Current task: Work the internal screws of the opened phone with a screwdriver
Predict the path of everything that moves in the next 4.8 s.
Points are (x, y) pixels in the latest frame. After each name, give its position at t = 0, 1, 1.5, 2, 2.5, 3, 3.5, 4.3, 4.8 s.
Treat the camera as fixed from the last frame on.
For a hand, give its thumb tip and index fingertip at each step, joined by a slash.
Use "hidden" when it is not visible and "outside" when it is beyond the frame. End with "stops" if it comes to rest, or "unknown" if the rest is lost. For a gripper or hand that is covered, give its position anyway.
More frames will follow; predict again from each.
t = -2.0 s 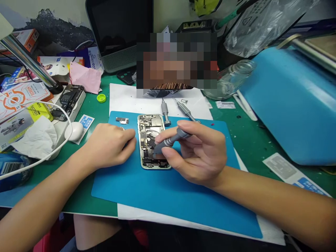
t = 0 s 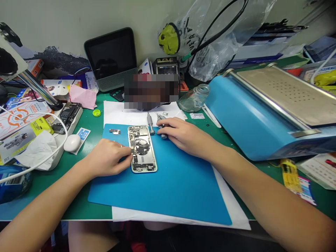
gray precision screwdriver: (163, 131) (155, 121) (156, 122) (156, 121) (156, 123) (157, 122) (156, 123) stops
dark gray precision screwdriver: (160, 118) (160, 118) (160, 118) (160, 118) (160, 118) (160, 118) (160, 118) (167, 120) (161, 123)
right hand: (166, 133)/(158, 135) (160, 134)/(151, 129) (158, 135)/(153, 133) (158, 134)/(154, 133) (158, 136)/(155, 136) (157, 137)/(153, 136) (158, 139)/(152, 138) (170, 124)/(170, 127) (165, 130)/(162, 133)

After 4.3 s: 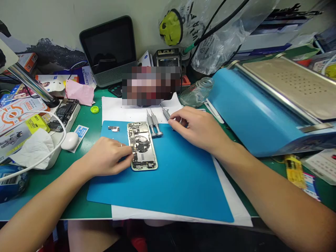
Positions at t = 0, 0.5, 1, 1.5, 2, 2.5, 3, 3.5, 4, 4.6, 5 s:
dark gray precision screwdriver: (167, 115) (162, 119) (160, 119) (166, 120) (174, 122) (181, 120) (182, 122) (179, 131) (178, 129) (182, 125) (182, 125)
right hand: (171, 121)/(171, 124) (165, 127)/(162, 130) (171, 125)/(163, 128) (167, 133)/(162, 134) (171, 126)/(169, 124) (182, 115)/(183, 112) (174, 123)/(176, 122) (169, 132)/(168, 135) (169, 132)/(167, 131) (170, 128)/(169, 114) (169, 128)/(169, 113)

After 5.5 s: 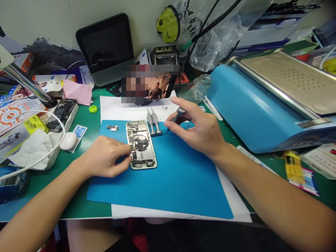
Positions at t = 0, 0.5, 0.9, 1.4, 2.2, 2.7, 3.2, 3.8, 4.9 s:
dark gray precision screwdriver: (177, 118) (185, 126) (155, 144) (150, 150) (143, 158) (144, 157) (143, 154) stops
left hand: (130, 158)/(125, 162) (131, 158)/(122, 162) (125, 158)/(126, 153) (126, 158)/(121, 159) (131, 162)/(120, 164) (135, 171)/(121, 164) stops
right hand: (166, 124)/(169, 99) (173, 131)/(197, 109) (144, 151)/(156, 135) (142, 159)/(145, 145) (139, 161)/(142, 154) (144, 160)/(146, 156) (141, 157)/(143, 152) (139, 164)/(144, 154) (142, 160)/(144, 151)

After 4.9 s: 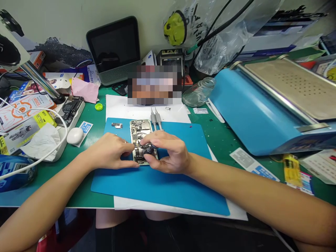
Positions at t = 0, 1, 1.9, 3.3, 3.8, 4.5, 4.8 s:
dark gray precision screwdriver: (148, 148) (148, 147) (148, 146) (155, 140) (160, 136) (157, 135) (157, 135)
left hand: (138, 165)/(124, 157) (139, 166)/(124, 158) (139, 166)/(124, 158) (140, 162)/(136, 153) (132, 147)/(127, 150) (127, 146)/(115, 149) (127, 147)/(115, 150)
right hand: (145, 155)/(149, 144) (147, 151)/(149, 140) (145, 151)/(148, 141) (148, 148)/(157, 130) (152, 144)/(169, 126) (150, 142)/(165, 125) (149, 142)/(165, 126)

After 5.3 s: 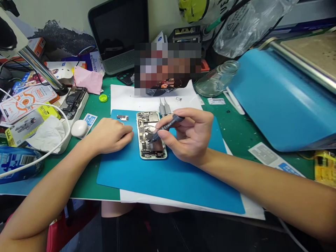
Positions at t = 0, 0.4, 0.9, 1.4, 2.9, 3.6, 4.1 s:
dark gray precision screwdriver: (166, 127) (167, 126) (167, 126) (166, 127) (162, 135) (156, 139) (152, 141)
left hand: (132, 134)/(120, 140) (134, 130)/(122, 137) (131, 139)/(125, 140) (127, 139)/(126, 140) (144, 160)/(127, 148) stops
right hand: (158, 134)/(177, 116) (157, 135)/(176, 117) (157, 135)/(176, 115) (157, 134)/(173, 117) (154, 143)/(168, 125) (153, 148)/(163, 131) (151, 150)/(157, 134)

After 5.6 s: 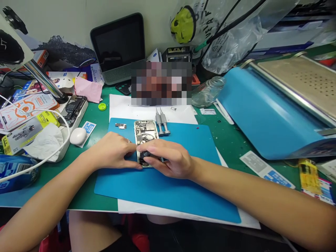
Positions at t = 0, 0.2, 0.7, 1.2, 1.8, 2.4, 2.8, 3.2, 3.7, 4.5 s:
right hand: (147, 161)/(147, 152) (147, 160)/(146, 152) (147, 160)/(146, 152) (147, 160)/(145, 150) (146, 158)/(145, 145) (147, 158)/(146, 145) (147, 157)/(147, 145) (148, 159)/(144, 149) stops

